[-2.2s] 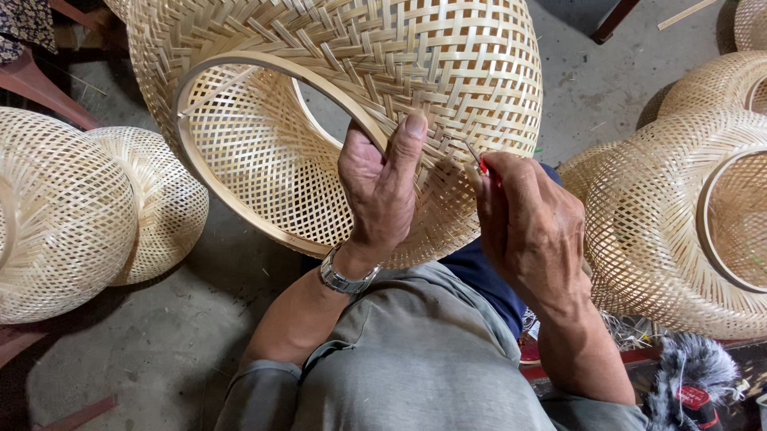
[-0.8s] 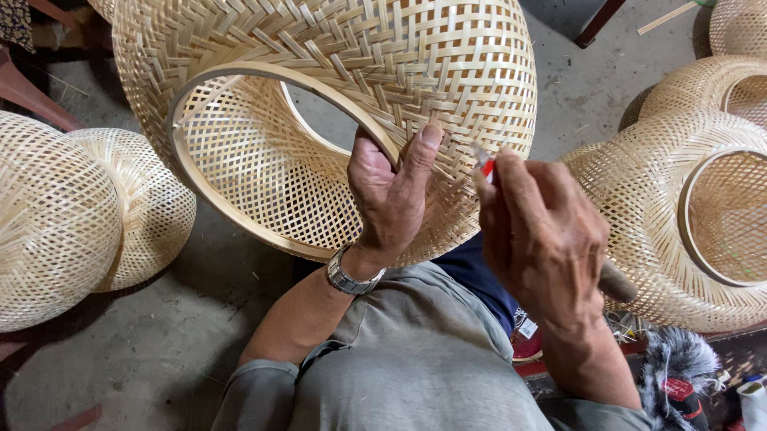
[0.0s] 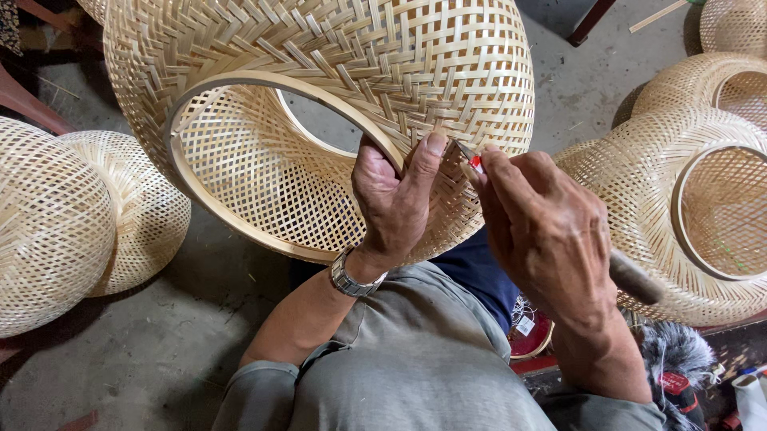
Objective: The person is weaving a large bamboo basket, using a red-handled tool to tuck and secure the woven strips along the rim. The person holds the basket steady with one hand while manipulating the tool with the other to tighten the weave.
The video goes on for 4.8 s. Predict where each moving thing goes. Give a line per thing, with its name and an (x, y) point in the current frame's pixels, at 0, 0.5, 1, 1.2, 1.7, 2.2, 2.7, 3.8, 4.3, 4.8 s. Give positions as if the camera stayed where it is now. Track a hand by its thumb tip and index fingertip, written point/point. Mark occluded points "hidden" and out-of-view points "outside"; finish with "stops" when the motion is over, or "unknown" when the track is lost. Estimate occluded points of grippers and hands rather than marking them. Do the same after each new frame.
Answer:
large woven bamboo basket: (321, 108) (332, 107) (338, 109) (338, 109) (334, 99) (312, 89) (308, 80) (266, 87) stops
red-wrapped knife with wooden handle: (476, 163) (464, 175) (505, 190) (505, 189) (534, 172) (525, 151) hidden (469, 135) (502, 229) (467, 145)
left hand: (433, 142)/(418, 119) (419, 136)/(410, 117) (433, 145)/(422, 132) (431, 144)/(420, 126) (400, 110)/(386, 89) (383, 96)/(382, 121) (404, 98)/(401, 95) (435, 112)/(433, 103) (425, 107)/(420, 94) (420, 106)/(424, 101)
right hand: (475, 184)/(485, 155) (458, 192)/(478, 154) (450, 193)/(475, 147) (449, 185)/(474, 144) (470, 157)/(510, 112) (468, 168)/(525, 82) (548, 143)/(537, 111) (452, 147)/(483, 77) (497, 111)/(516, 64) (457, 162)/(490, 83)

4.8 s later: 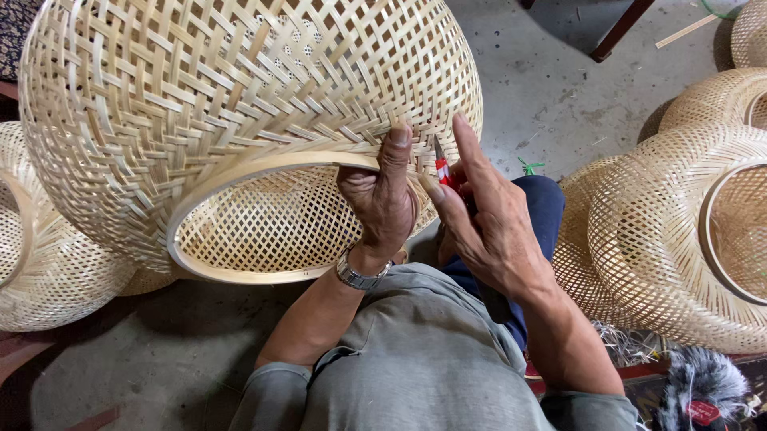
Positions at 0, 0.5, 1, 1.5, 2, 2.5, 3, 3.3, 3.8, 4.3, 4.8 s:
large woven bamboo basket: (249, 120) (248, 123) (248, 127) (252, 124) (268, 117) (252, 117) (274, 116) (275, 118) (299, 122) (286, 119) (293, 119)
red-wrapped knife with wooden handle: (445, 174) (453, 171) hidden hidden hidden (533, 240) (465, 166) (439, 149) (667, 179) (453, 166) (614, 207)
left hand: (399, 136)/(405, 130) (415, 146)/(415, 133) (412, 144)/(414, 130) (409, 136)/(407, 121) (407, 128)/(408, 119) (360, 120)/(372, 142) (355, 118)/(359, 158) (373, 131)/(366, 129) (384, 128)/(382, 120) (395, 123)/(399, 135) (396, 135)/(401, 153)
right hand: (436, 190)/(466, 114) (439, 182)/(465, 107) (435, 178)/(452, 124) (447, 170)/(449, 116) (425, 161)/(451, 115) (551, 119)/(580, 74) (459, 178)/(463, 149) (438, 183)/(450, 133) (464, 163)/(426, 116) (449, 188)/(447, 113) (459, 175)/(424, 136)

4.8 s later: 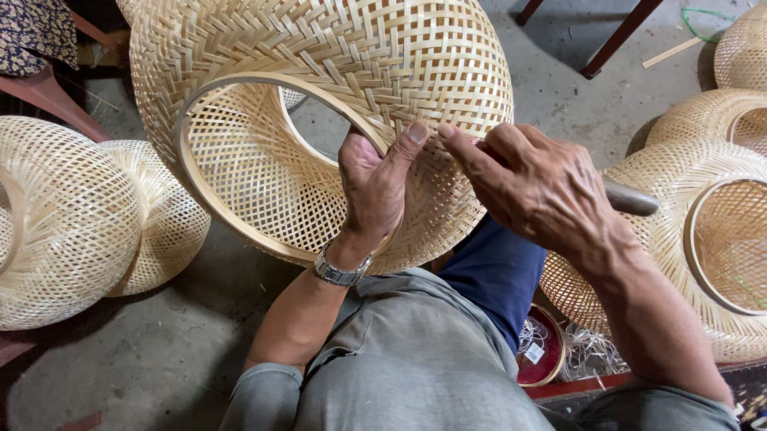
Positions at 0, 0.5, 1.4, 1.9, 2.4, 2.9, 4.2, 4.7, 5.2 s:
large woven bamboo basket: (321, 110) (328, 111) (313, 108) (302, 105) (294, 103) (292, 101) (298, 109) (301, 105) (342, 115)
red-wrapped knife with wooden handle: (623, 198) (475, 146) (485, 177) (473, 168) (472, 163) (474, 174) (454, 159) (456, 162) (531, 186)
left hand: (419, 129)/(421, 147) (422, 133)/(421, 109) (399, 123)/(390, 101) (411, 123)/(409, 122) (423, 124)/(419, 141) (411, 123)/(404, 117) (425, 142)/(419, 141) (417, 145)/(406, 144) (358, 116)/(371, 140)
right hand: (475, 170)/(446, 130) (484, 161)/(464, 103) (474, 197)/(482, 134) (453, 182)/(483, 111) (462, 176)/(488, 105) (466, 184)/(493, 124) (468, 182)/(470, 150) (465, 184)/(467, 150) (478, 189)/(529, 121)

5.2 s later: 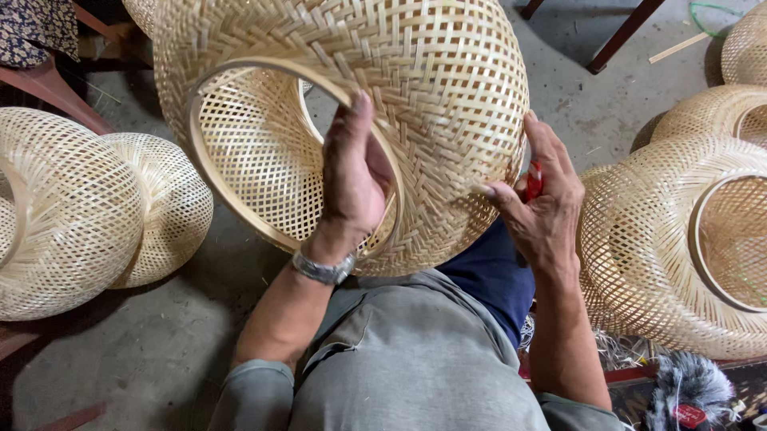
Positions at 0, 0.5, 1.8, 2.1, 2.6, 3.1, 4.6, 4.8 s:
large woven bamboo basket: (342, 108) (348, 109) (311, 89) (304, 88) stops
red-wrapped knife with wooden handle: (532, 182) (537, 181) (470, 164) (457, 151) (454, 154) (579, 121) hidden hidden
left hand: (358, 109)/(371, 134) (410, 86)/(401, 67) (403, 100)/(408, 126) (403, 107)/(415, 128) (406, 108)/(415, 120) (382, 104)/(394, 127) (391, 95)/(390, 132) (389, 94)/(401, 112)
right hand: (478, 184)/(531, 116) (489, 175)/(536, 122) (456, 179)/(487, 118) (438, 167)/(474, 104) (440, 167)/(458, 107) (563, 105)/(607, 62) (439, 176)/(444, 122) (438, 175)/(440, 126)

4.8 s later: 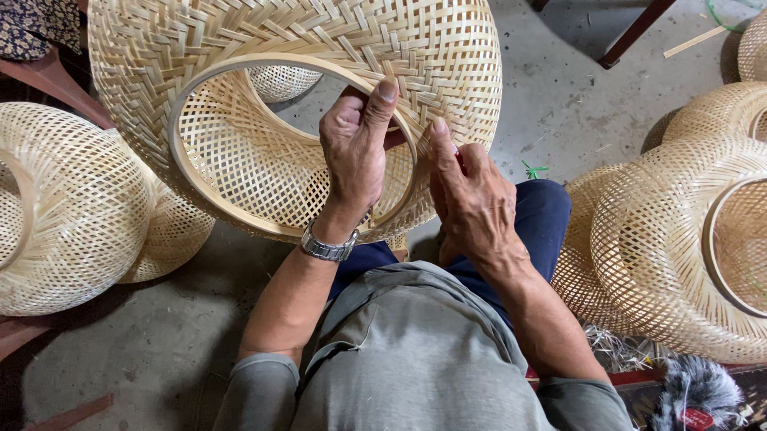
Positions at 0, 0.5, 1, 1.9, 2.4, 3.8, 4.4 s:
large woven bamboo basket: (295, 86) (292, 86) (331, 99) (307, 98) stops
red-wrapped knife with wooden handle: hidden (522, 227) (521, 171) (521, 220) (462, 166) (456, 172) (456, 165)
left hand: (384, 92)/(398, 110) (367, 87)/(373, 129) (357, 65)/(365, 87) (412, 124)/(376, 61) (417, 131)/(397, 98) (412, 137)/(398, 112) (412, 137)/(399, 114)
right hand: (437, 173)/(438, 124) (555, 107)/(570, 70) (470, 159)/(519, 91) (534, 201)/(516, 187) (463, 183)/(469, 163) (457, 192)/(469, 170) (461, 185)/(471, 166)

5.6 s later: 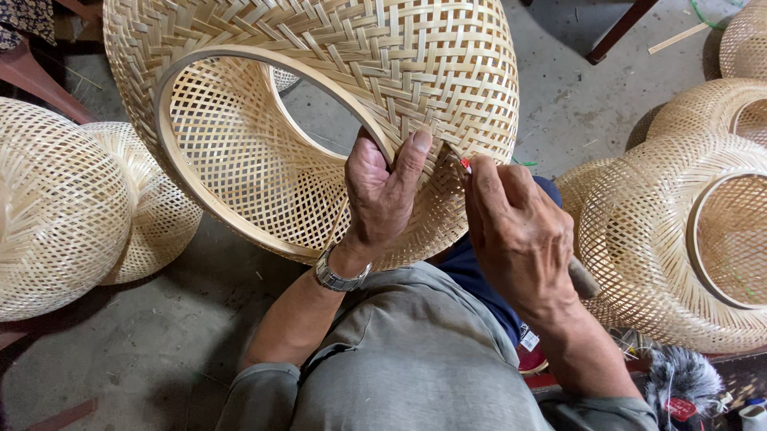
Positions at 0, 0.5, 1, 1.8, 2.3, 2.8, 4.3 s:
large woven bamboo basket: (313, 98) (311, 101) (324, 100) (306, 96) (296, 93) (296, 95) (301, 99)
red-wrapped knife with wooden handle: (466, 164) (493, 184) (495, 169) (465, 175) (447, 161) (535, 239) (466, 170)
left hand: (420, 141)/(417, 139) (417, 134)/(404, 145) (404, 130)/(395, 137) (405, 118)/(394, 150) (410, 118)/(402, 149) (390, 111)/(394, 134) (421, 124)/(392, 101)
right hand: (468, 184)/(478, 161) (485, 192)/(494, 166) (487, 178)/(495, 142) (448, 194)/(480, 124) (444, 188)/(456, 117) (572, 117)/(587, 72) (459, 186)/(481, 155)

